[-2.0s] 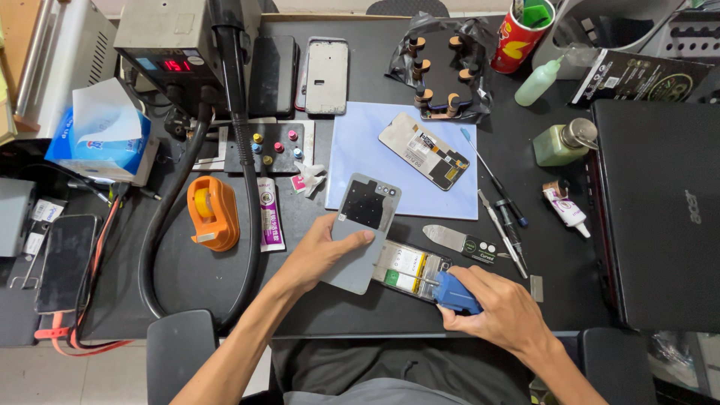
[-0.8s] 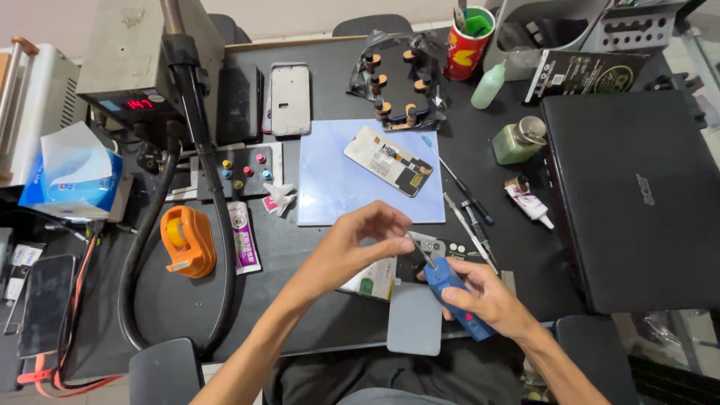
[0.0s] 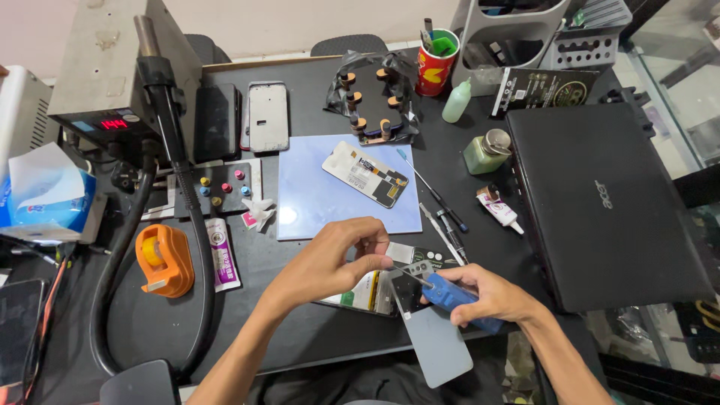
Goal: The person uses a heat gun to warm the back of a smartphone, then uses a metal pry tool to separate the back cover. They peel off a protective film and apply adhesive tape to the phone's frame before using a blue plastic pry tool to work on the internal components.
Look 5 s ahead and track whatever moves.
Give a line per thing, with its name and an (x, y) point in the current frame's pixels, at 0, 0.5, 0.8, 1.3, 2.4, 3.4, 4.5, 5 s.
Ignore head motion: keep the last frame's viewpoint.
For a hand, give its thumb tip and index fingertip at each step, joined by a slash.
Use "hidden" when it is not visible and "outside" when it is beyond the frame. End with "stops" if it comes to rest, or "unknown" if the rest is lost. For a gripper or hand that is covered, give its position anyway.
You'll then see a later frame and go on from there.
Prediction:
gray phone back cover: (430, 323) (428, 325) (427, 325) (443, 299) (391, 270) (319, 252) stops
blue rotary tool with metal tip: (459, 301) (456, 304) (456, 305) (476, 285) (437, 269) (422, 277) (417, 286) (416, 285)
left hand: (393, 264)/(372, 258) (372, 282)/(360, 269) (370, 290)/(355, 279) (274, 242)/(265, 231) (371, 286)/(376, 256) (325, 261)/(328, 243) stops
right hand: (451, 326)/(426, 300) (451, 334)/(427, 299) (452, 337)/(429, 303) (473, 298)/(450, 281) (426, 268)/(410, 251) (410, 293)/(414, 256) (409, 305)/(410, 267) (408, 304)/(409, 267)

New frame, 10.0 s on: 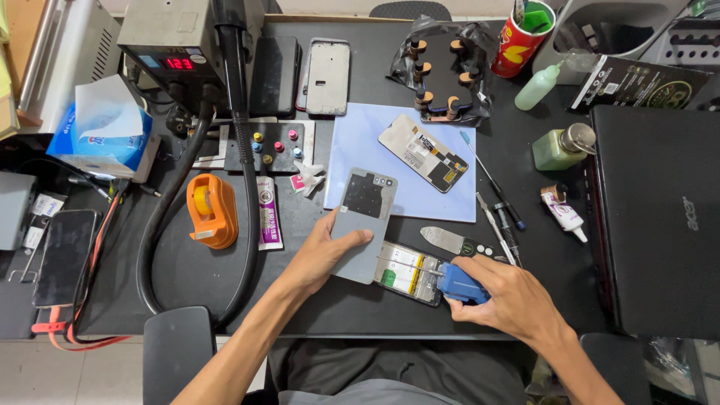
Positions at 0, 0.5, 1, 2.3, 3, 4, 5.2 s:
gray phone back cover: (363, 225) (361, 222) (362, 223) (360, 221) (361, 221) (354, 216) (344, 198)
left hand: (368, 234)/(372, 217) (367, 231)/(370, 214) (367, 232)/(371, 215) (366, 230)/(369, 212) (365, 231)/(368, 215) (360, 224)/(362, 210) (363, 226)/(351, 191)
right hand: (452, 303)/(454, 261) (446, 308)/(448, 264) (447, 302)/(453, 261) (446, 299)/(453, 263) (447, 297)/(454, 262) (442, 311)/(445, 268) (448, 287)/(459, 251)

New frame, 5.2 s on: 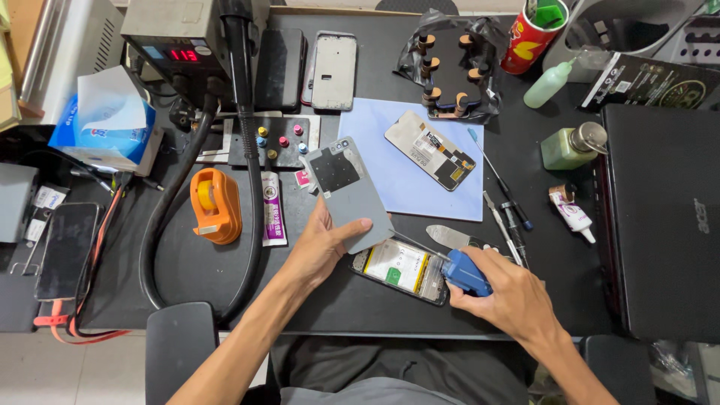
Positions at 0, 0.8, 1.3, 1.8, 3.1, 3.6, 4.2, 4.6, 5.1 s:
blue rotary tool with metal tip: (467, 273) (469, 273) (467, 273) (467, 273) (448, 290) (463, 274) stops
right hand: (453, 287)/(465, 250) (456, 288)/(467, 251) (455, 288)/(468, 252) (457, 288)/(468, 251) (441, 301)/(449, 261) (448, 286)/(463, 251) stops

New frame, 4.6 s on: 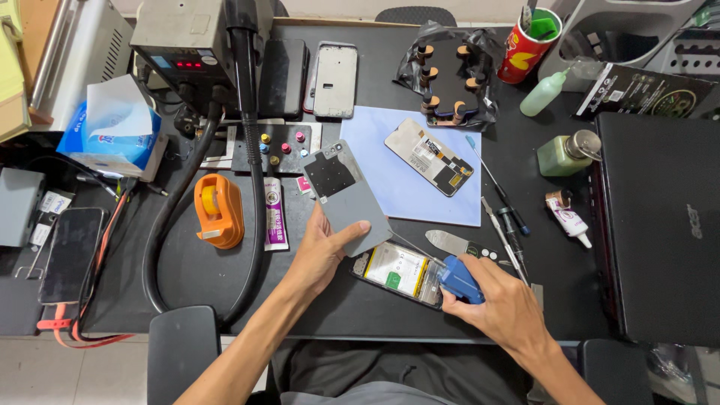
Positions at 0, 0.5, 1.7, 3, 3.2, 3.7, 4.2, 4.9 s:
gray phone back cover: (345, 198) (344, 200) (346, 197) (342, 196) (342, 196) (345, 197) (356, 204) (360, 202)

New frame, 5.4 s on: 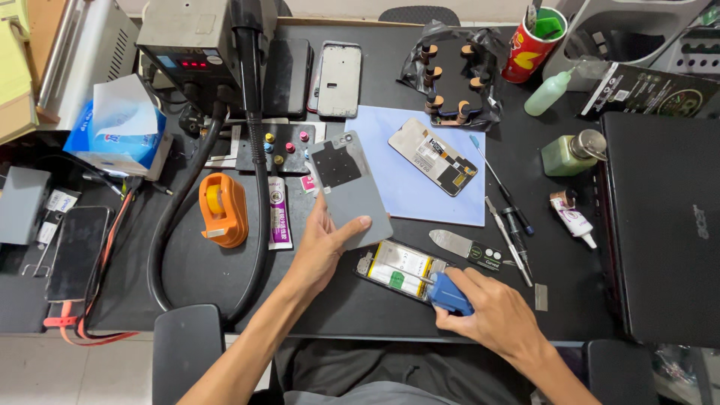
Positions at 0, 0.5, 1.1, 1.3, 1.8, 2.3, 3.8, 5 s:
gray phone back cover: (349, 191) (356, 195) (381, 216) (373, 222) (341, 214) stops
blue rotary tool with metal tip: (450, 296) (491, 249) (485, 250) (481, 258) (432, 302) (423, 314) stops
left hand: (367, 222)/(355, 184) (366, 215)/(360, 185) (385, 237)/(386, 213) (380, 232)/(386, 216) (330, 210)/(364, 197) (329, 208)/(366, 181) (328, 210)/(363, 180) (333, 215)/(369, 184)
right hand: (442, 308)/(450, 269) (471, 256)/(499, 229) (468, 258)/(491, 230) (460, 266)/(480, 234) (416, 315)/(427, 281) (409, 327)/(421, 298) stops

